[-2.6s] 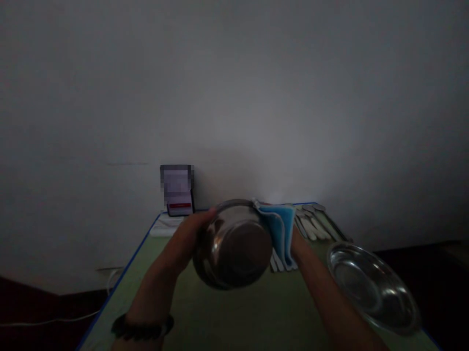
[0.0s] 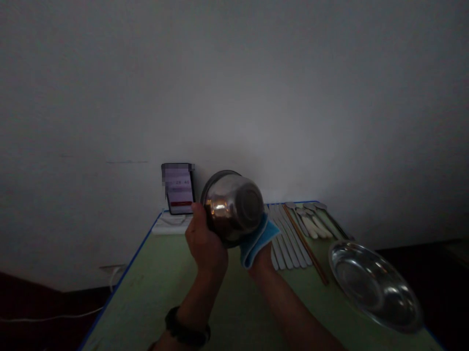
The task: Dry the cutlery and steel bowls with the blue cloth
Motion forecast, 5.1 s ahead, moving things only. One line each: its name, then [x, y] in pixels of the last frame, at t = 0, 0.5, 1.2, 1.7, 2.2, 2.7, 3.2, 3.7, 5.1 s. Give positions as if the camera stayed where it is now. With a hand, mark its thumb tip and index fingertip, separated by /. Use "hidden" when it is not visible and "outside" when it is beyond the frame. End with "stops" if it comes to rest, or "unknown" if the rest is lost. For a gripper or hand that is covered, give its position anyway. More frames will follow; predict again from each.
small steel bowl: [232, 208] [235, 192] hidden hidden [226, 219] [220, 198] [228, 225] hidden [219, 219]
blue cloth: [260, 239] [273, 228] [258, 195] [242, 206] [252, 207] [249, 202] [240, 206] [239, 210] [247, 214]
left hand: [197, 201]/[217, 207] [198, 199]/[220, 192] [237, 203]/[250, 215] [226, 203]/[229, 226] [193, 193]/[210, 199] [205, 202]/[223, 196] [211, 200]/[218, 199] unknown
right hand: [254, 211]/[245, 201] [271, 210]/[283, 185] [239, 230]/[241, 200] [233, 231]/[227, 196] [258, 194]/[248, 175] [222, 230]/[232, 193] [233, 199]/[222, 182] [230, 225]/[230, 192] [251, 212]/[249, 191]

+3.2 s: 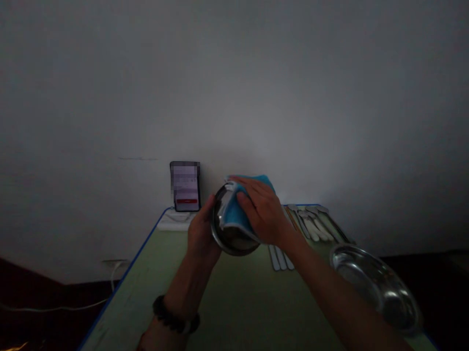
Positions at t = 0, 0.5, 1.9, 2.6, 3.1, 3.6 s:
small steel bowl: [234, 222] hidden [225, 216] [238, 207] [238, 204] [242, 208]
blue cloth: [246, 204] [246, 208] [253, 212] [249, 203] [274, 209] [274, 204]
right hand: [240, 197]/[230, 181] [237, 222]/[237, 190] [257, 210]/[255, 190] [247, 200]/[249, 181] [271, 194]/[260, 192] [271, 196]/[267, 198]

